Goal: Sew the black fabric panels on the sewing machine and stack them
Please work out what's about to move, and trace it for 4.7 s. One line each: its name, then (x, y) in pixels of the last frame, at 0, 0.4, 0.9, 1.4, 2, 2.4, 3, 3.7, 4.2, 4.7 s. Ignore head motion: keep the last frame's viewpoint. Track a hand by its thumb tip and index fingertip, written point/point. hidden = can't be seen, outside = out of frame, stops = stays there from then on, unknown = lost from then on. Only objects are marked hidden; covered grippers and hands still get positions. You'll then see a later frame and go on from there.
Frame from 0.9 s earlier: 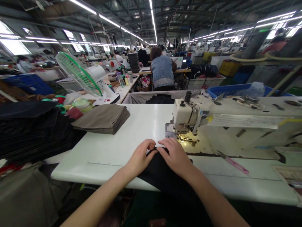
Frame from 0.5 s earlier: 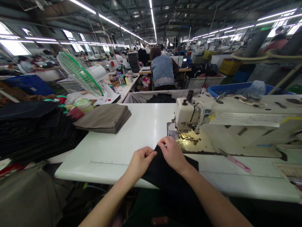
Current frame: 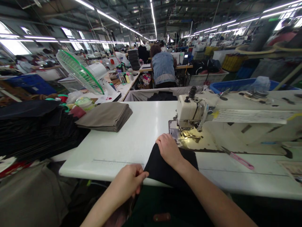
black fabric panel with olive reverse: (169, 169) (169, 164) (169, 159) (169, 159) (166, 146) (167, 144) (165, 142) (166, 135) (163, 123) (163, 123)
left hand: (150, 171)/(142, 180) (158, 159)/(159, 144) (161, 161)/(157, 143) (160, 163)/(155, 143) (177, 154)/(180, 138) (176, 151)/(180, 135) (176, 150)/(179, 134) (178, 162)/(185, 151) (177, 142)/(181, 133) (176, 140)/(180, 131)
right hand: (158, 139)/(157, 144) (156, 139)/(152, 134) (182, 157)/(183, 143) (183, 164)/(182, 148) (181, 155)/(180, 142) (181, 151)/(180, 140) (182, 150)/(181, 139) (186, 156)/(184, 149) (183, 143)/(181, 137) (185, 150)/(184, 141)

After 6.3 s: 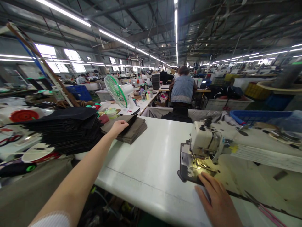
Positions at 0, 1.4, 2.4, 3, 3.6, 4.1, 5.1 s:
black fabric panel with olive reverse: (123, 123) (181, 180) (181, 179) (177, 181) (177, 181) (181, 184) (177, 167)
left hand: (132, 124)/(130, 126) (167, 165)/(164, 169) (165, 163)/(162, 166) (159, 162)/(158, 166) (164, 169)/(174, 167) (179, 181)/(180, 165) unknown
right hand: (198, 188)/(198, 175) (201, 181)/(198, 176) (200, 178)/(194, 174) (199, 178)/(195, 176) (197, 179)/(184, 169) (196, 191)/(191, 176) (197, 177)/(192, 166)

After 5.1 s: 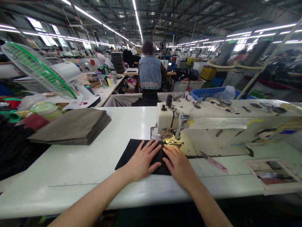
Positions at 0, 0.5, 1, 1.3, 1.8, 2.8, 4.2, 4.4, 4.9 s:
black fabric panel with olive reverse: (145, 156) (144, 154) (146, 144) (145, 135) (144, 131) (132, 127) (147, 157) (147, 157) (145, 154)
right hand: (166, 158)/(161, 149) (169, 168)/(164, 158) (168, 163)/(163, 157) (166, 151)/(163, 147) (168, 158)/(164, 151) (173, 162)/(170, 156) (165, 160)/(161, 151) (165, 160)/(161, 151) (169, 173)/(164, 162)

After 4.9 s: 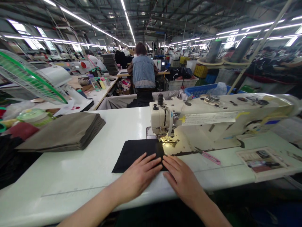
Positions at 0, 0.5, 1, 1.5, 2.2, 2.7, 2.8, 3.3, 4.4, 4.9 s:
black fabric panel with olive reverse: (141, 154) (141, 140) (139, 132) (139, 132) (134, 107) hidden hidden hidden hidden hidden
black fabric panel with olive reverse: (64, 129) (64, 129) (64, 129) (64, 129) (64, 129) (64, 129) (64, 129) (58, 133) (54, 134) (140, 176)
left hand: (153, 175)/(164, 164) (154, 164)/(161, 154) (153, 148)/(158, 141) (153, 148)/(158, 141) (137, 145)/(133, 133) (85, 138)/(81, 136) (85, 138)/(82, 135) (86, 136)/(83, 135) (89, 132)/(90, 134) (138, 226)/outside
right hand: (166, 171)/(160, 161) (162, 157)/(158, 152) (162, 152)/(160, 148) (163, 156)/(160, 151) (163, 160)/(161, 153) (162, 164)/(162, 154) (162, 164)/(162, 154) (162, 165)/(162, 154) (162, 163)/(161, 157) (179, 199)/(160, 186)

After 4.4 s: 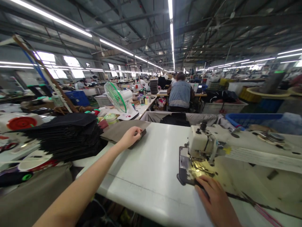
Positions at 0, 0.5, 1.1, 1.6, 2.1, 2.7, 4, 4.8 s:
black fabric panel with olive reverse: (124, 131) (175, 188) (175, 178) (178, 177) (179, 182) (178, 182) (177, 184) (176, 173)
left hand: (141, 135)/(141, 137) outside (167, 160)/(164, 169) (165, 164)/(161, 169) (165, 167)/(160, 171) (166, 167)/(162, 170) (170, 174)/(176, 174) (190, 186)/(193, 167)
right hand: (196, 187)/(195, 180) outside/(193, 212) (193, 175)/(191, 171) (200, 183)/(195, 181) (198, 183)/(193, 178) (198, 182)/(194, 179) (193, 183)/(183, 174) (197, 182)/(192, 171)

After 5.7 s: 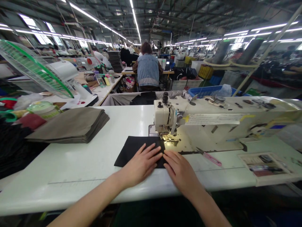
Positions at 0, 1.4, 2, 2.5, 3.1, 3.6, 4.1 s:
black fabric panel with olive reverse: (143, 151) (141, 129) (135, 133) (141, 146) (142, 156) (144, 155) (144, 159)
left hand: (156, 166)/(164, 155) (154, 145)/(160, 138) (143, 143)/(150, 135) (125, 138)/(129, 122) (140, 163)/(141, 146) (156, 159)/(160, 145) (155, 162)/(160, 148)
right hand: (167, 163)/(162, 155) (166, 157)/(162, 148) (169, 158)/(166, 152) (169, 158)/(166, 153) (148, 160)/(147, 147) (162, 158)/(159, 148) (163, 160)/(160, 151)

